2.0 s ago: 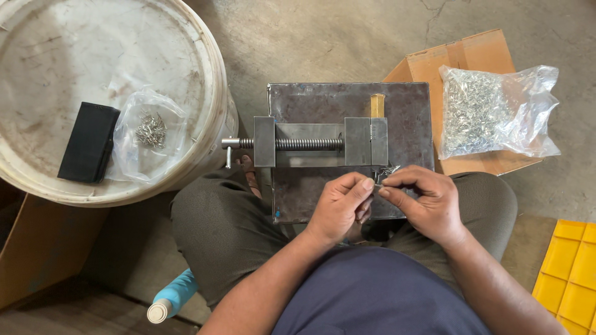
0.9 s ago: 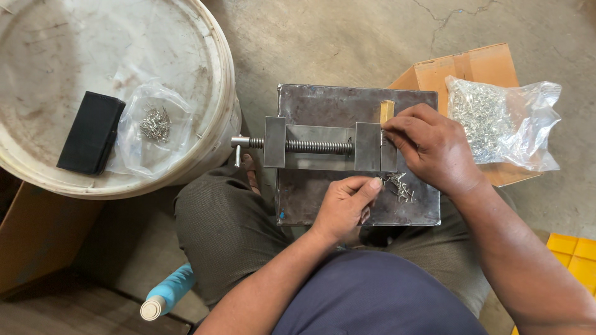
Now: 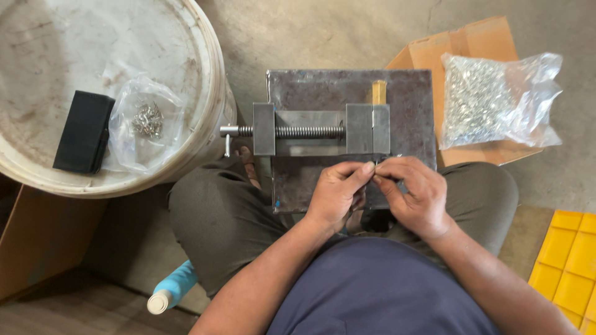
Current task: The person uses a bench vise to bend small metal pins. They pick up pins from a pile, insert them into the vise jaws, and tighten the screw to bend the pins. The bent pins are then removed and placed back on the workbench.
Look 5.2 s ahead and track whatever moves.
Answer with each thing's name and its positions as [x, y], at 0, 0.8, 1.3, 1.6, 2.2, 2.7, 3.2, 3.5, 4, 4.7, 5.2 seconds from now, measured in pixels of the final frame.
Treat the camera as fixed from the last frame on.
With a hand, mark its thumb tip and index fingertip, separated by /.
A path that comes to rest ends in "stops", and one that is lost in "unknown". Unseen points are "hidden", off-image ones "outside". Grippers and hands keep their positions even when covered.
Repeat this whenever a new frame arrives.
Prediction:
small metal pin: [375, 167] [383, 113] [381, 113] hidden hidden hidden hidden hidden hidden hidden hidden
small metal pin: hidden hidden hidden [361, 192] [366, 193] [386, 180] [387, 113] [384, 114] [379, 113] hidden hidden
left hand: [368, 166]/[373, 177] [351, 153]/[377, 172] [343, 150]/[379, 167] [328, 151]/[368, 164] [335, 154]/[374, 160] [375, 175]/[381, 187] [380, 176]/[383, 179] [383, 179]/[385, 180] [373, 177]/[379, 178] [375, 179]/[378, 180] [386, 187]/[387, 180]
right hand: [376, 175]/[383, 169] [391, 115]/[394, 110] [388, 115]/[387, 105] [387, 169]/[385, 158] [372, 196]/[369, 186] [391, 182]/[394, 179] [395, 112]/[398, 108] [391, 115]/[394, 109] [392, 119]/[390, 111] [397, 162]/[396, 154] [401, 158]/[402, 153]

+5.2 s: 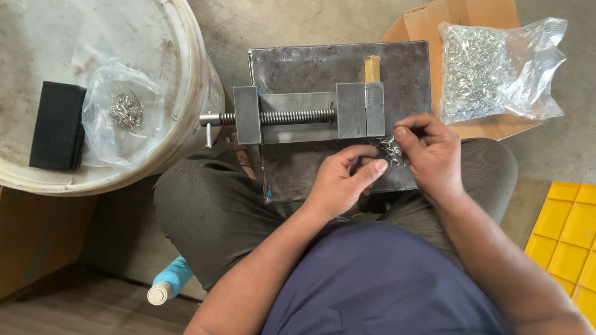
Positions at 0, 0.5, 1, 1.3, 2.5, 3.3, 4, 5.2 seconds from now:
small metal pin: [395, 131] [382, 152] [398, 109] [380, 83] [376, 86] hidden hidden hidden
left hand: [382, 164]/[383, 156] [383, 162]/[386, 165] [385, 160]/[388, 159] [386, 164]/[388, 162] [390, 165]/[390, 158] [366, 158]/[368, 154] [366, 160]/[368, 153] [378, 163]/[382, 165]
right hand: [397, 132]/[398, 127] [390, 149]/[388, 148] [407, 110]/[409, 102] [389, 83]/[394, 77] [391, 89]/[384, 77] [410, 157]/[409, 148] [395, 167]/[398, 159] [392, 156]/[387, 162]

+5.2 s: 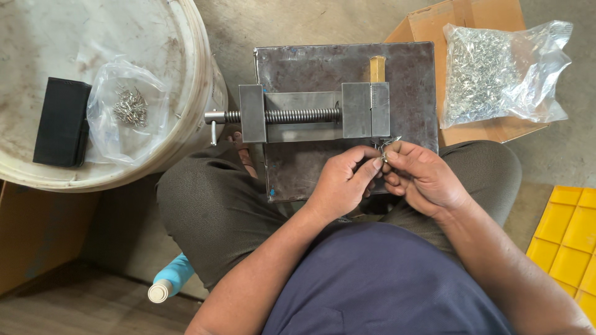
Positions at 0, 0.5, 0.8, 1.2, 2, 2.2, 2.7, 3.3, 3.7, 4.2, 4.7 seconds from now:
small metal pin: [384, 158] [382, 163] [383, 162] [382, 159] [398, 110] [383, 83] [378, 83] [376, 85] hidden hidden hidden
small metal pin: hidden hidden hidden hidden hidden hidden hidden hidden hidden [385, 171] [391, 133]
left hand: [380, 161]/[384, 163] [380, 165]/[380, 169] [382, 166]/[381, 168] [377, 161]/[379, 168] [373, 157]/[375, 167] [375, 156]/[377, 165] [376, 155]/[379, 165] [379, 156]/[381, 166] [379, 159]/[381, 169] [382, 170]/[384, 181] [339, 51]/[353, 22]
right hand: [394, 154]/[389, 160] [393, 161]/[389, 161] [392, 163]/[390, 163] [392, 160]/[388, 160] [410, 109]/[415, 105] [394, 79]/[399, 73] [387, 83]/[391, 74] [383, 86]/[383, 78] [404, 84]/[402, 75] [392, 175]/[391, 169] [395, 136]/[402, 130]

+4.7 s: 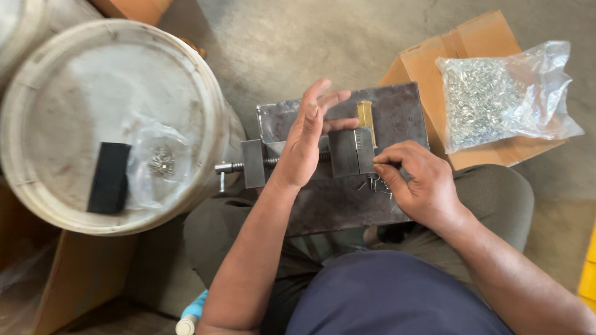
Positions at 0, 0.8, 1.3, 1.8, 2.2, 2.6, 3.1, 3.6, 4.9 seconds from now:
small metal pin: [372, 163] [353, 146] [354, 146] [355, 145] [355, 143] [354, 143] [353, 142] [354, 142] hidden
left hand: [308, 106]/[326, 76] [296, 98]/[323, 67] [310, 100]/[329, 73] [310, 102]/[329, 73] [313, 103]/[331, 74] [322, 113]/[337, 74] [313, 121]/[330, 67] [302, 119]/[323, 66] [293, 121]/[305, 72]
right hand: [377, 166]/[382, 159] [360, 148]/[363, 143] [361, 148]/[364, 142] [361, 147]/[363, 141] [361, 145]/[362, 142] [361, 147]/[361, 142] [358, 146]/[362, 140] [361, 143]/[362, 138] [362, 191]/[361, 185]

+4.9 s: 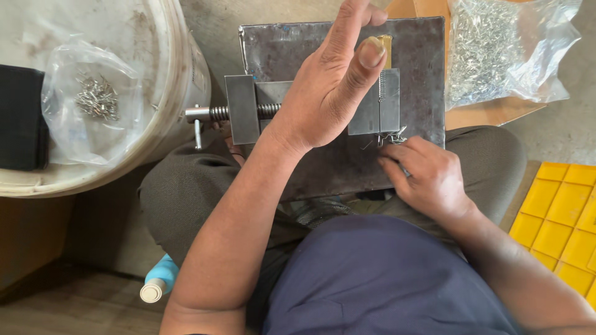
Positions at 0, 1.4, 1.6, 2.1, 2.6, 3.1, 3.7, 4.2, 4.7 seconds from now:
small metal pin: hidden [410, 120] [398, 105] [417, 98] [417, 86] [404, 113] [392, 115] [390, 114] [390, 121]
left hand: [365, 60]/outside [377, 66]/outside [383, 64]/outside [418, 112]/[414, 81] [408, 91]/[396, 93] [376, 33]/outside [373, 50]/outside [378, 54]/outside [381, 56]/outside
right hand: [383, 161]/[384, 154] [423, 121]/[427, 116] [412, 108]/[413, 109] [434, 82]/[439, 78] [425, 93]/[421, 78] [417, 116]/[420, 111] [405, 118]/[408, 113] [401, 118]/[405, 113] [400, 127]/[403, 121]

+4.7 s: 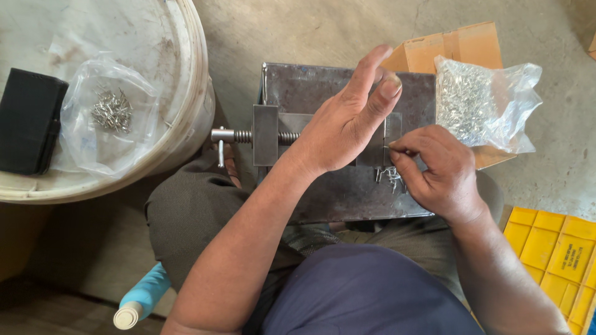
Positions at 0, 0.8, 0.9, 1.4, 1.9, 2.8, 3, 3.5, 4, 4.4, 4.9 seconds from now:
vise screw with T-handle: [222, 136] [222, 136] [222, 136] [210, 116] [201, 118] [201, 120] [202, 119] [199, 120] stops
left hand: [387, 90]/[384, 43] [340, 156]/[330, 147] [306, 179]/[299, 175] [198, 111]/[200, 99] [201, 89]/[201, 79] [190, 80]/[197, 101] [197, 79]/[197, 107] [192, 93]/[195, 105] [195, 85]/[203, 116] [196, 79]/[208, 111] [187, 85]/[196, 106]
right hand: [394, 152]/[398, 146] [418, 166]/[420, 157] [413, 176]/[415, 166] [412, 189]/[414, 182] [408, 190]/[411, 183] [407, 189]/[411, 185] stops

